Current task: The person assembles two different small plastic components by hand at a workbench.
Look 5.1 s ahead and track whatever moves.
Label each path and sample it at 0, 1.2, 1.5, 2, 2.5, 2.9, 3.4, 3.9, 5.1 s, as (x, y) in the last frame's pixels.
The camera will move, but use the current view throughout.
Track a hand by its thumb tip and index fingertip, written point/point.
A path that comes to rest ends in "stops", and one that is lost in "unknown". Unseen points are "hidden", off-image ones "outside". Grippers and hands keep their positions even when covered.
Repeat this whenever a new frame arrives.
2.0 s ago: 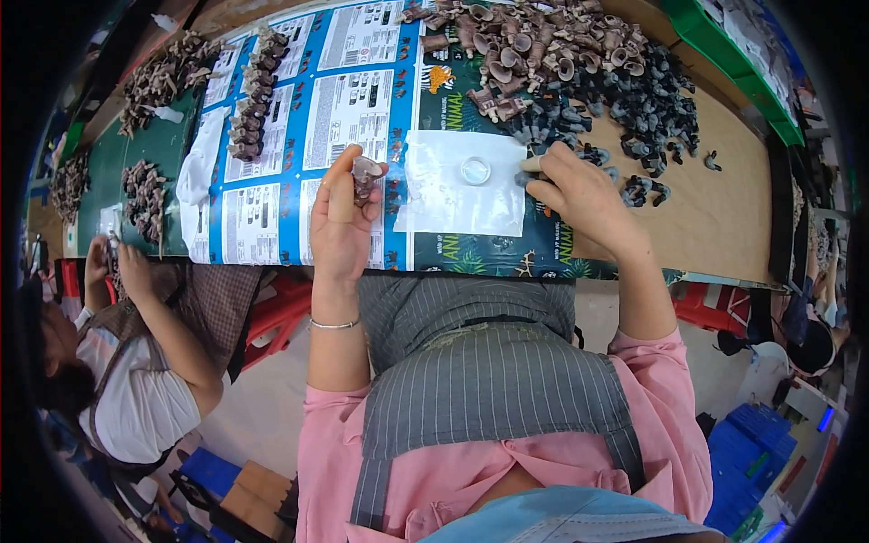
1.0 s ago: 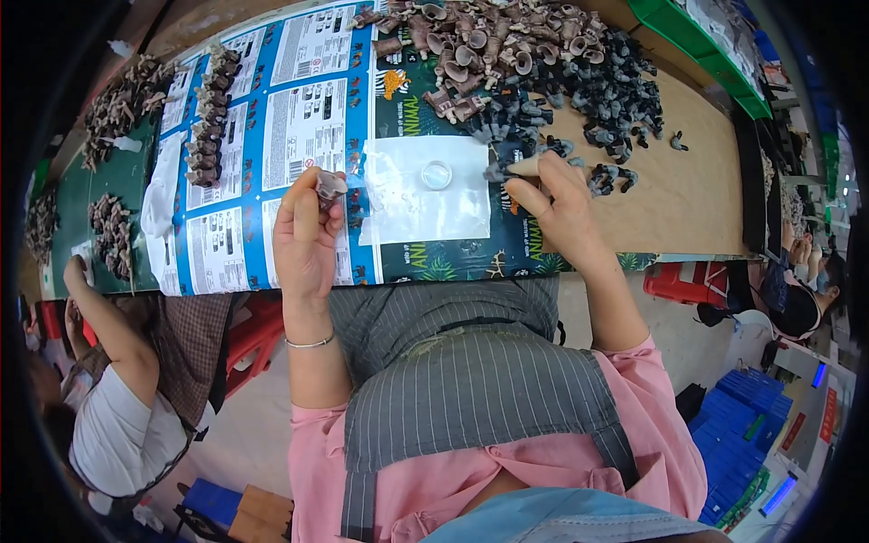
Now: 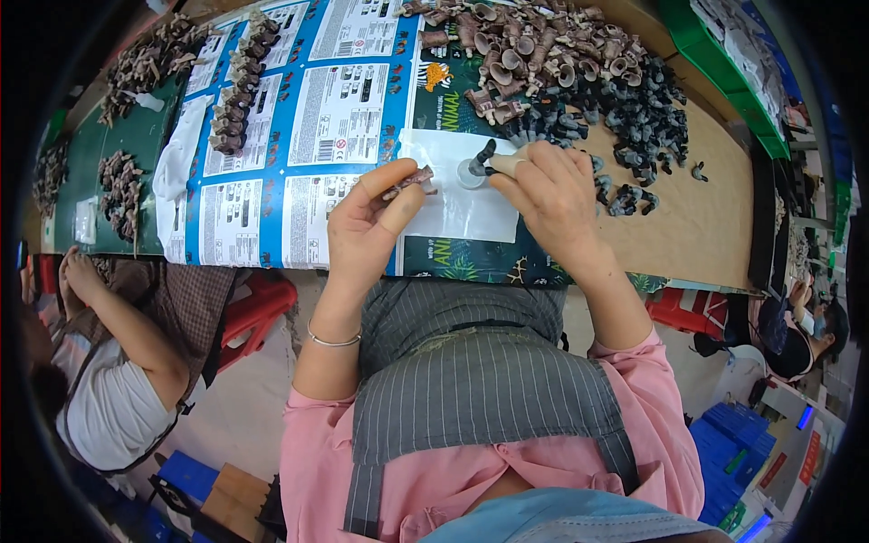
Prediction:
brown plastic figure torso: (415, 181) (333, 191) (304, 187) (265, 184) (235, 182) (229, 154) stops
gray and black plastic figure legs: (482, 159) (372, 185) (339, 180) (292, 175) (256, 173) hidden hidden hidden hidden
brown plastic figure torso: hidden hidden hidden hidden hidden (486, 104) (458, 105) (367, 143) (382, 179)
gray and black plastic figure legs: hidden hidden hidden hidden hidden hidden hidden (513, 152) (477, 165)
left hand: (415, 195)/(412, 163) (351, 188)/(335, 156) (359, 200)/(345, 167) (361, 203)/(351, 173) (261, 180)/(224, 153) (237, 178)/(194, 159) (452, 120)/(460, 94) (376, 161)/(364, 123) (376, 193)/(372, 160)
right hand: (498, 184)/(506, 174) (400, 214)/(403, 213) (356, 200)/(364, 188) (354, 201)/(353, 191) (496, 187)/(496, 171) (554, 136)/(542, 104) (526, 151)/(515, 122) (519, 173)/(521, 130) (497, 186)/(498, 174)

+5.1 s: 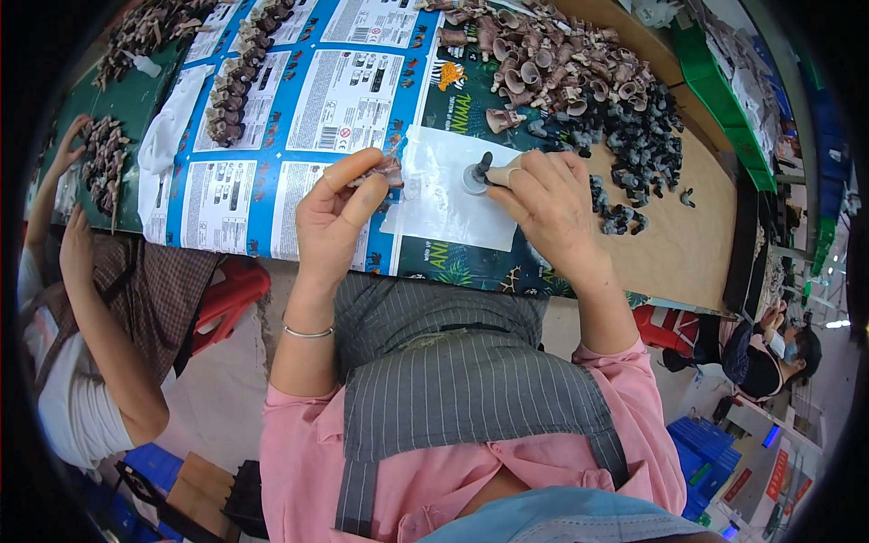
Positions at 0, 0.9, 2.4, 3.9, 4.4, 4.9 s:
brown plastic figure torso: (384, 174) (441, 175) hidden (206, 144) (208, 137) (209, 128)
gray and black plastic figure legs: (482, 170) (464, 169) hidden hidden hidden hidden
brown plastic figure torso: (502, 119) (502, 119) (502, 119) (502, 119) (502, 119) (448, 111)
left hand: (377, 188)/(376, 153) (424, 178)/(430, 154) (383, 205)/(380, 172) (224, 149)/(177, 116) (295, 128)/(263, 73) (417, 129)/(455, 124)
right hand: (499, 193)/(503, 181) (469, 202)/(474, 183) (385, 199)/(387, 186) (554, 179)/(557, 160) (549, 191)/(534, 179) (563, 191)/(568, 180)

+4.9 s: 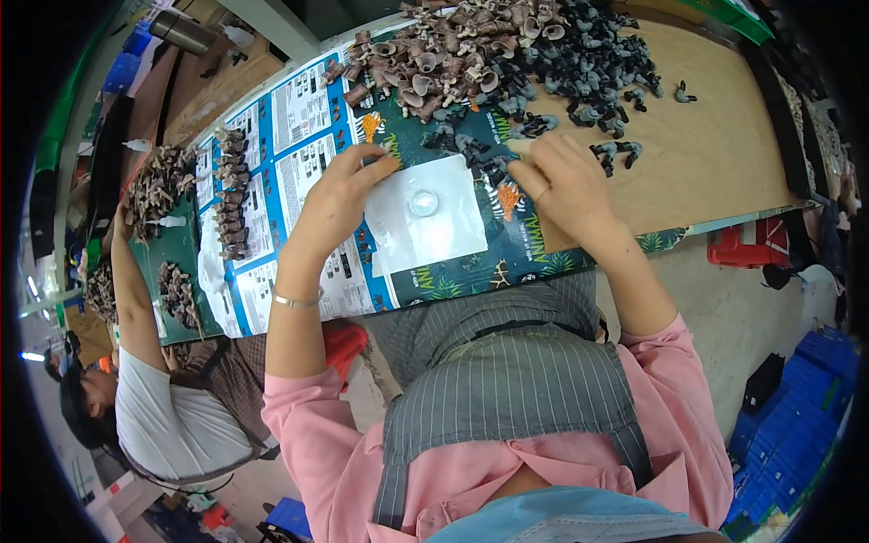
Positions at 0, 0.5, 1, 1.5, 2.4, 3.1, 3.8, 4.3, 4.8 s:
brown plastic figure torso: (382, 159) (347, 202) (351, 213) (329, 247) (361, 237) (406, 216) (341, 234) hidden hidden
gray and black plastic figure legs: hidden (501, 171) (502, 174) (427, 188) (421, 189) (426, 192) (367, 227) hidden hidden
left hand: (370, 185)/(396, 163) (340, 217)/(345, 189) (346, 228)/(352, 198) (338, 260)/(319, 235) (370, 253)/(354, 226) (405, 232)/(398, 204) (350, 239)/(331, 212) (374, 266)/(361, 248) (383, 262)/(366, 243)
right hand: (520, 167)/(519, 155) (528, 171)/(521, 159) (524, 193)/(519, 180) (447, 208)/(435, 197) (443, 203)/(433, 197) (448, 204)/(446, 188) (381, 250)/(375, 242) (360, 268)/(347, 261) (368, 268)/(347, 262)

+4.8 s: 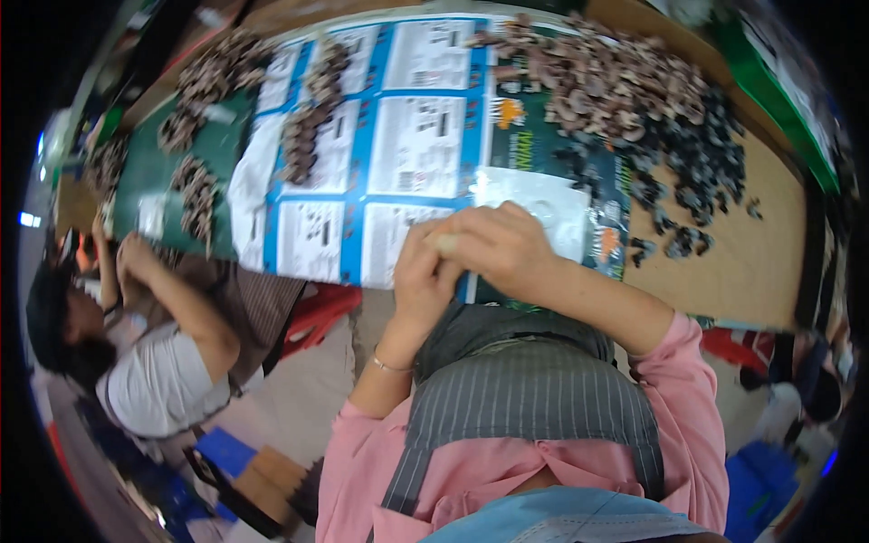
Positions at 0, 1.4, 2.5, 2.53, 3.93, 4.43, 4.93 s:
brown plastic figure torso: (505, 73) (497, 76) (432, 223) (438, 226) (492, 177) (507, 171) hidden
gray and black plastic figure legs: hidden (584, 194) (533, 203) (534, 205) (515, 187) hidden hidden
left hand: (460, 252)/(451, 227) (487, 89)/(486, 53) (423, 225)/(401, 182) (429, 227)/(408, 182) (500, 177)/(484, 138) (509, 187)/(507, 155) (502, 194)/(500, 171)
right hand: (459, 257)/(441, 244) (604, 207)/(609, 200) (546, 227)/(552, 219) (546, 228)/(551, 221) (528, 208)/(529, 195) (538, 156)/(537, 148) (506, 189)/(502, 173)

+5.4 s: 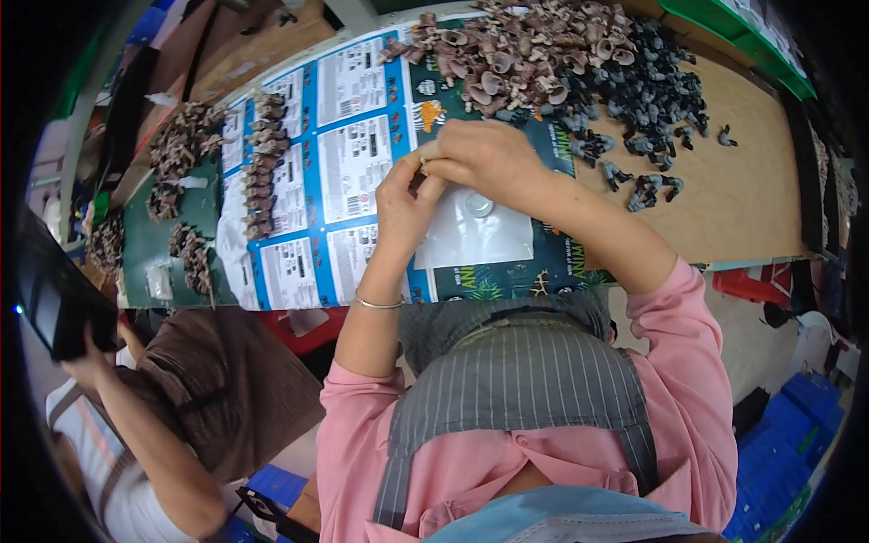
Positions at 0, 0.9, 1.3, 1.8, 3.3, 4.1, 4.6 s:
brown plastic figure torso: hidden (359, 218) (270, 255) (260, 242) stops
gray and black plastic figure legs: hidden (365, 209) (281, 248) hidden hidden hidden hidden
brown plastic figure torso: hidden hidden hidden hidden (469, 110) (348, 202) (383, 216)
gray and black plastic figure legs: (615, 175) (615, 175) (615, 175) (615, 175) (615, 175) (527, 185) (488, 180)
bunch of brown plastic torsos: (455, 48) (455, 48) (455, 48) (455, 48) (409, 73) (409, 81) (409, 81)
left hand: (440, 169)/(433, 153) (374, 218)/(359, 201) (289, 245)/(247, 241) (301, 230)/(264, 220) (466, 127)/(478, 103) (342, 228)/(336, 196) (373, 227)/(363, 203)
right hand: (440, 166)/(437, 157) (580, 176)/(576, 160) (609, 215)/(615, 192) (577, 199)/(581, 177) (611, 214)/(607, 205) (553, 220)/(554, 207) (499, 212)/(491, 201)

